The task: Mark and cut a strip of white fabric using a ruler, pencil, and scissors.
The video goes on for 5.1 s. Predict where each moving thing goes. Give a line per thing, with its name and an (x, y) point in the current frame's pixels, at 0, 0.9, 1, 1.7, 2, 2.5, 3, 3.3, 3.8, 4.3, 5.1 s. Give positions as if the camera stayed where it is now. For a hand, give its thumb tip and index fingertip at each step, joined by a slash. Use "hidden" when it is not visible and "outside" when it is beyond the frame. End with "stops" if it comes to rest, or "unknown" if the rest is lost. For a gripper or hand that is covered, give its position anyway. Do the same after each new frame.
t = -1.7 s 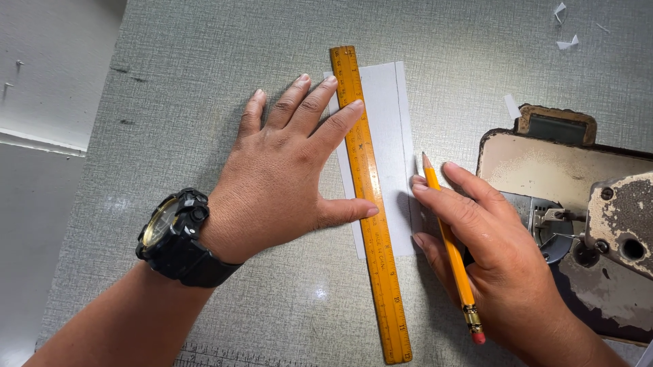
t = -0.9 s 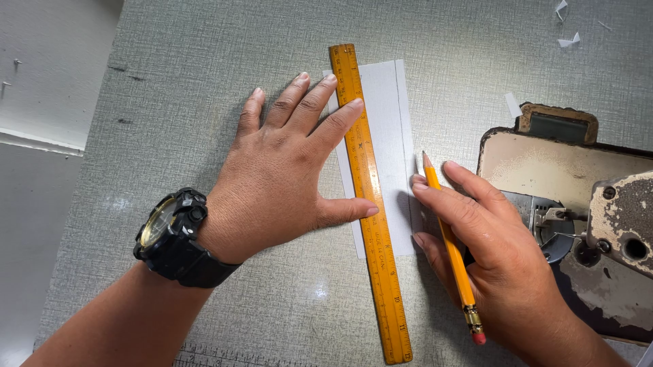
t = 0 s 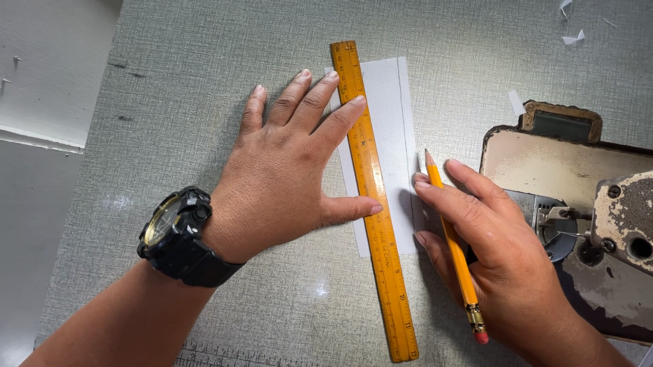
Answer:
yellow pencil: (455, 248) (454, 247) (454, 247) (455, 246) (455, 246) (455, 247) (455, 246) (455, 246) (500, 248) (437, 98) (516, 71)
right hand: (427, 240)/(422, 191) (428, 240)/(422, 192) (428, 241)/(422, 192) (427, 239)/(422, 191) (428, 240)/(421, 192) (428, 240)/(422, 192) (427, 239)/(422, 190) (429, 239)/(423, 192) (449, 224)/(441, 176) (394, 82)/(395, 79) (482, 43)/(480, 43)

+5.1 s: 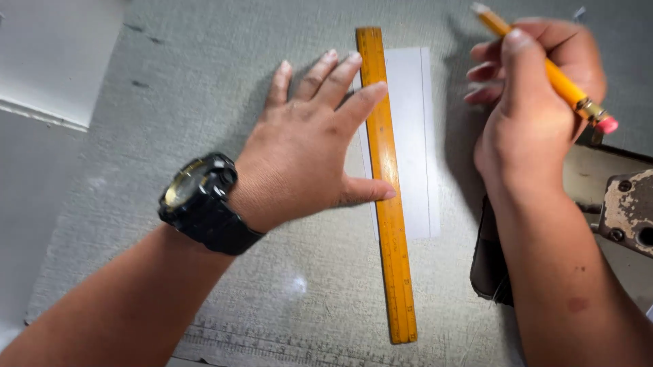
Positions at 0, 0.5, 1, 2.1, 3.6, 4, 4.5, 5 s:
yellow wooden ruler: (386, 181) (383, 185) (380, 188) (385, 189) (384, 190) (385, 191) (378, 183) (367, 188)
yellow pencil: (545, 67) (554, 65) (543, 63) (503, 67) (478, 83) (474, 95) (589, 348) (466, 162)
right hand: (515, 37)/(513, 38) (502, 47)/(516, 51) (489, 52)/(492, 68) (471, 52)/(472, 79) (428, 60)/(416, 82) (433, 77)/(421, 92) (518, 303)/(502, 274) (449, 168)/(441, 125)

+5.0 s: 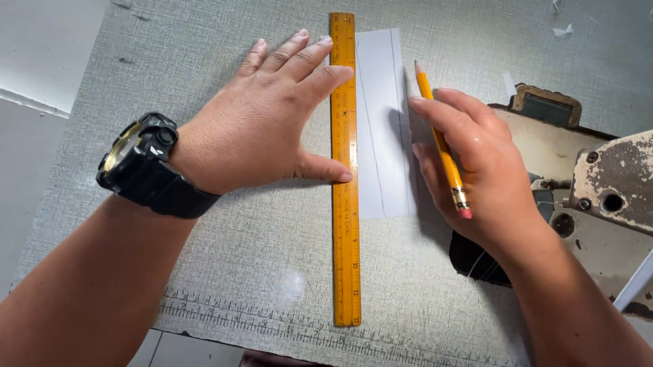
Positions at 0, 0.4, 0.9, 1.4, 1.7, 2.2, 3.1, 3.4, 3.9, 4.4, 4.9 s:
yellow wooden ruler: (344, 163) (347, 159) (338, 123) (329, 120) (329, 112) (330, 114) (330, 128) stops
yellow pencil: (442, 141) (467, 129) (486, 128) (467, 139) (468, 143) (456, 136) (431, 139) (504, 166) (465, 168) (473, 165) (460, 169)
white fabric piece: (371, 122) (371, 122) (371, 122) (371, 122) (371, 122) (371, 122) (406, 133) (375, 69) (362, 62) (382, 82) (398, 94)
left hand: (348, 185)/(346, 71) (350, 183)/(350, 67) (335, 151)/(326, 39) (347, 174)/(352, 70) (353, 172)/(345, 49) (350, 178)/(352, 43) (386, 111)/(381, 93) (353, 63)/(365, 47) (335, 42)/(358, 36) (352, 65)/(371, 65) (365, 79)/(378, 88)
right hand: (426, 147)/(418, 104) (434, 142)/(443, 92) (451, 133)/(464, 85) (420, 167)/(455, 90) (417, 174)/(459, 94) (429, 155)/(454, 92) (392, 205)/(434, 106) (469, 141)/(466, 126) (439, 154)/(424, 140) (437, 155)/(443, 125) (423, 169)/(434, 144)

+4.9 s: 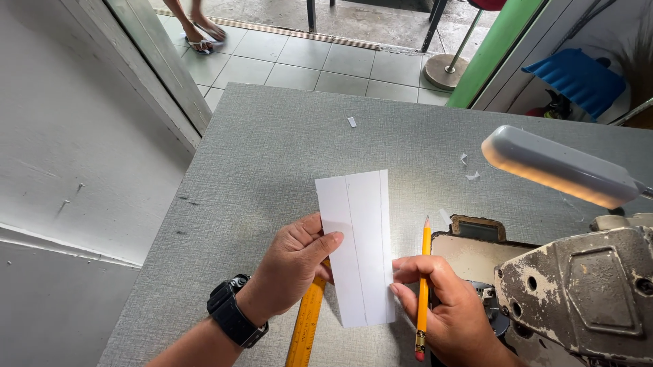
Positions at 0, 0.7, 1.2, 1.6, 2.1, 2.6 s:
yellow pencil: (423, 288) (441, 283) (433, 283) (440, 288) (404, 347) outside
white fabric piece: (358, 249) (379, 258) (378, 279) (377, 257) (380, 277) (384, 275)
left hand: (339, 235)/(349, 238) (347, 248)/(336, 205) (376, 294)/(378, 255) (396, 310)/(400, 274) (385, 321)/(399, 284) (385, 306)/(386, 259)
right hand: (396, 291)/(400, 270) (420, 280)/(427, 269) (413, 279)/(418, 257) (407, 299)/(409, 266) outside/(385, 354) outside

